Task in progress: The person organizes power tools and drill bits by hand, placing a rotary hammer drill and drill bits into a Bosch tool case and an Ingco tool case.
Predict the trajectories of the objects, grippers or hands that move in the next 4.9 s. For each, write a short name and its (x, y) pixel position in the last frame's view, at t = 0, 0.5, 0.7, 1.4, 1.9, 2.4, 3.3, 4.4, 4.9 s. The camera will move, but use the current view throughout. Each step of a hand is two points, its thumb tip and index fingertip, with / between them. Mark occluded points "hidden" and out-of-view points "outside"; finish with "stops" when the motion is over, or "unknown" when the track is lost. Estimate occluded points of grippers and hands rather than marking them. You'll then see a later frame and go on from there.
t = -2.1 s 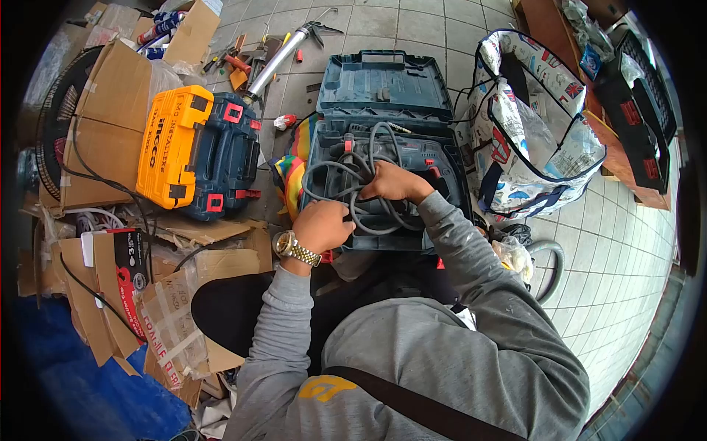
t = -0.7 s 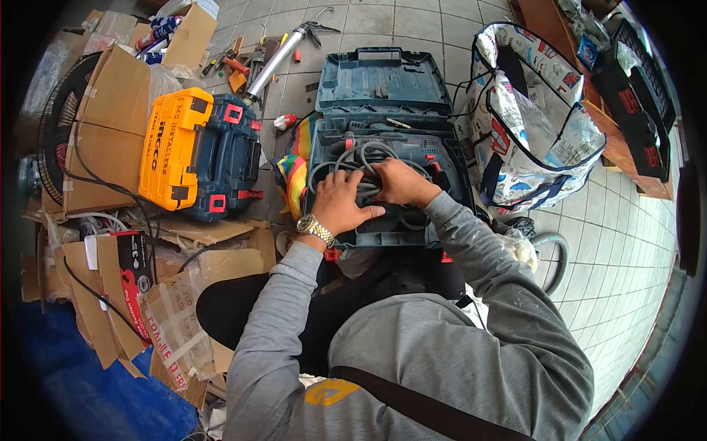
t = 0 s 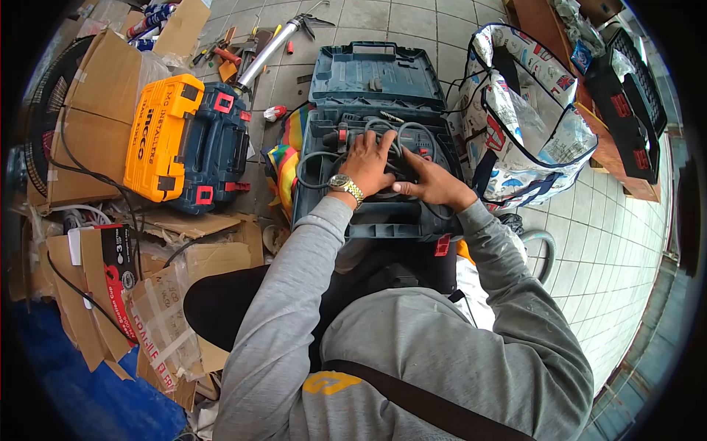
blue Bosch tool case: (378, 138) (378, 138) (378, 138) (377, 140) (377, 135) (382, 154) (384, 150) (381, 171) (379, 174)
left hand: (390, 173)/(392, 135) (398, 181)/(387, 149) (402, 185)/(386, 155) (383, 175)/(375, 169) (383, 170)/(375, 148) (379, 165)/(355, 143) (361, 160)/(313, 143) (280, 235)/(281, 230) (316, 201)/(288, 182)
right hand: (395, 187)/(404, 149) (403, 193)/(400, 175) (404, 186)/(400, 174) (435, 85)/(442, 91) (449, 61)/(444, 73) (485, 107)/(481, 101) (487, 113)/(481, 101) (491, 204)/(480, 186) (428, 210)/(424, 189)

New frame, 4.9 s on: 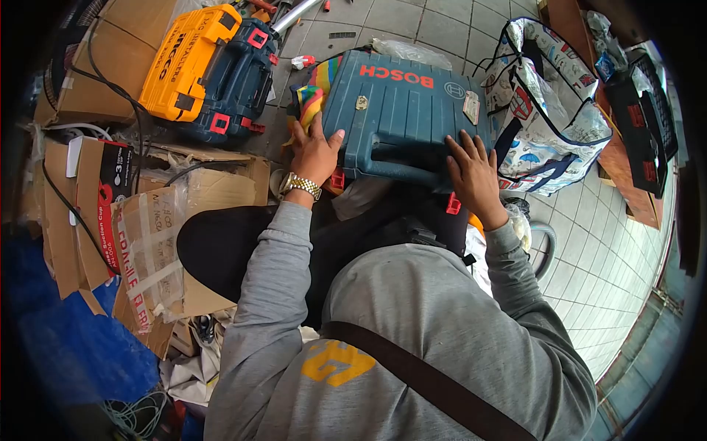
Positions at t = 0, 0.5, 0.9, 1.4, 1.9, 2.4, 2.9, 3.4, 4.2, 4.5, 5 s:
blue Bosch tool case: (407, 119) (397, 123) (393, 129) (390, 126) (389, 129) (388, 127) (394, 126) (400, 122) (405, 126) (424, 120) (421, 116)
left hand: (340, 133)/(314, 113) (315, 143)/(306, 155) (328, 157)/(335, 167) (338, 172)/(339, 178) (340, 179)/(342, 182) (340, 168)/(337, 164) (333, 166)/(322, 127) (334, 165)/(326, 127) (335, 159)/(339, 132) (344, 154)/(347, 124) (414, 161)/(415, 158)
right hand: (453, 159)/(451, 137) (351, 164)/(381, 168) (351, 177)/(375, 165) (353, 177)/(375, 162) (354, 175)/(374, 164) (354, 174)/(374, 163) (355, 173)/(374, 163) (356, 174)/(374, 165) (353, 174)/(373, 170) (404, 194)/(404, 175) (465, 207)/(482, 160)

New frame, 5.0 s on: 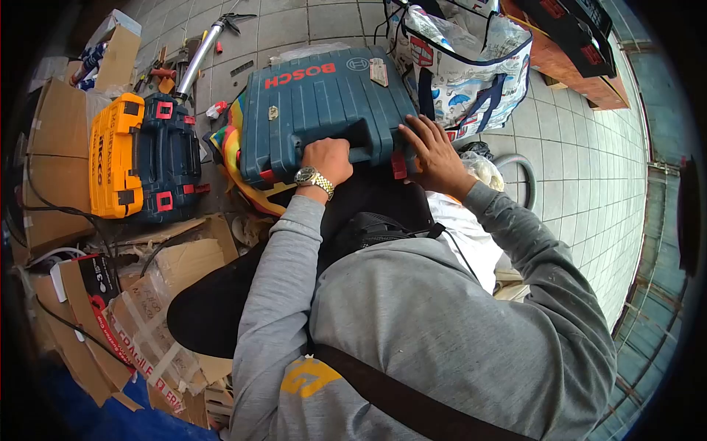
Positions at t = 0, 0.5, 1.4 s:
right hand: (410, 179)/(401, 126) (399, 160)/(404, 120) (381, 70)/(381, 70)

